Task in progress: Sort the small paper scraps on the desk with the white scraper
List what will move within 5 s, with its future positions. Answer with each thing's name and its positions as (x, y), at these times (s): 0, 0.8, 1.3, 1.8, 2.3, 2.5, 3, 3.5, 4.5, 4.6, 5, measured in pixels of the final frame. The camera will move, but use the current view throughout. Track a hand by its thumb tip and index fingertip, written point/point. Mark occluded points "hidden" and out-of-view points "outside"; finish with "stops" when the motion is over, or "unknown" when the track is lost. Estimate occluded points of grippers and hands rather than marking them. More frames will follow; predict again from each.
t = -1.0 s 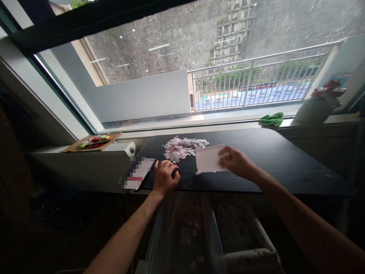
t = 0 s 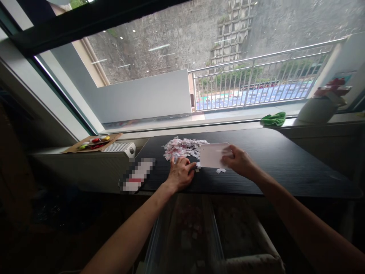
white plastic scraper: (215, 155) (225, 159) (230, 159) (242, 160) (238, 166) (235, 169) (235, 173) (246, 176) (214, 160) (211, 159) (224, 160)
left hand: (193, 170)/(196, 166) (200, 176)/(206, 173) (205, 178)/(213, 173) (194, 177)/(200, 172) (181, 172)/(184, 169) (181, 172)/(184, 169) (182, 173)/(184, 170) stops
right hand: (224, 158)/(223, 155) (237, 161)/(237, 161) (241, 161)/(242, 161) (251, 163)/(252, 161) (247, 169)/(247, 164) (242, 173)/(241, 168) (242, 176)/(239, 172) (254, 178)/(252, 171) (223, 162)/(224, 158) (218, 162)/(219, 158) (231, 164)/(234, 160)

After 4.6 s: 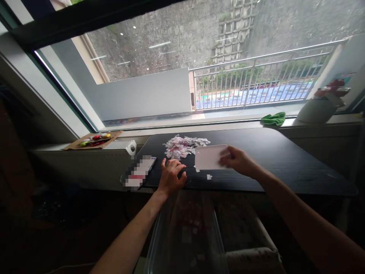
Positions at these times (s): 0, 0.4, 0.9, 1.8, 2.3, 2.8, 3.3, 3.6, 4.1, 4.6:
white plastic scraper: (212, 158) (224, 159) (238, 157) (236, 173) (226, 169) (228, 157) (233, 162) (210, 158) (234, 163) (238, 174)
right hand: (219, 160)/(220, 157) (231, 162)/(234, 159) (244, 160)/(245, 156) (244, 173)/(239, 169) (233, 172)/(231, 165) (235, 162)/(236, 156) (237, 163)/(240, 159) (217, 161)/(220, 156) (240, 167)/(241, 162) (247, 176)/(243, 171)

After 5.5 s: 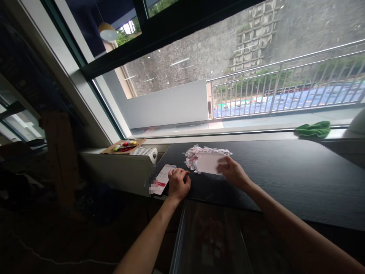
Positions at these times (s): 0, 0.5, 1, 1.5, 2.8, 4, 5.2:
white plastic scraper: (212, 163) (223, 166) (223, 165) (214, 168) (221, 179) (216, 180) (274, 182)
left hand: (187, 177)/(190, 175) (192, 180)/(195, 177) (193, 180)/(195, 177) (191, 179)/(193, 177) (189, 179)/(193, 178) (193, 191)/(197, 188) (194, 182)/(196, 182)
right hand: (220, 167)/(219, 164) (231, 169)/(231, 168) (231, 170)/(233, 169) (221, 172)/(225, 172) (231, 176)/(229, 177) (226, 179)/(228, 181) (283, 181)/(285, 182)

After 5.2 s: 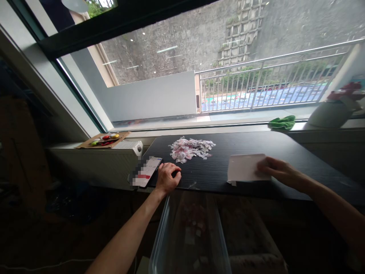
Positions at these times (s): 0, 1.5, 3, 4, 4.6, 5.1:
white plastic scraper: (248, 167) (226, 152) (227, 156) (253, 166) (250, 177) (251, 180)
right hand: (254, 167)/(256, 167) (233, 154)/(234, 154) (238, 157)/(238, 158) (265, 168)/(265, 168) (259, 178)/(260, 178) (261, 182)/(261, 180)

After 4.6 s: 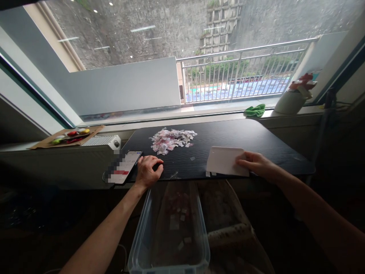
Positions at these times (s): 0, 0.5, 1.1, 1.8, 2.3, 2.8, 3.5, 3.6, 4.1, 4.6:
white plastic scraper: (226, 161) (228, 164) (218, 150) (209, 157) (196, 162) (195, 165) (194, 162) (193, 164) (193, 167) (195, 159)
right hand: (234, 161)/(235, 161) (236, 164)/(235, 162) (225, 153)/(226, 152) (217, 160)/(219, 161) (205, 162)/(206, 163) (204, 164)/(204, 164) (202, 164)/(203, 164) (201, 165)/(203, 165) (201, 167)/(203, 167) unknown

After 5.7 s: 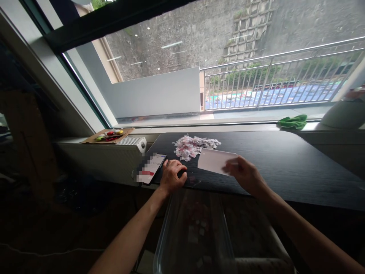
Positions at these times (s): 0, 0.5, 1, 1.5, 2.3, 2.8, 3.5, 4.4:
white plastic scraper: (217, 162) (208, 172) (211, 177) (228, 147) (238, 152) (239, 156) (242, 162) (255, 175)
left hand: (184, 173)/(186, 171) (183, 172)/(186, 171) (183, 172)/(186, 171) (189, 171)/(191, 170) stops
right hand: (227, 165)/(227, 164) (217, 172)/(219, 174) (222, 174)/(224, 175) (236, 151)/(234, 150) (247, 156)/(246, 156) (248, 157)/(248, 158) (253, 163)/(251, 162) (263, 176)/(260, 175)

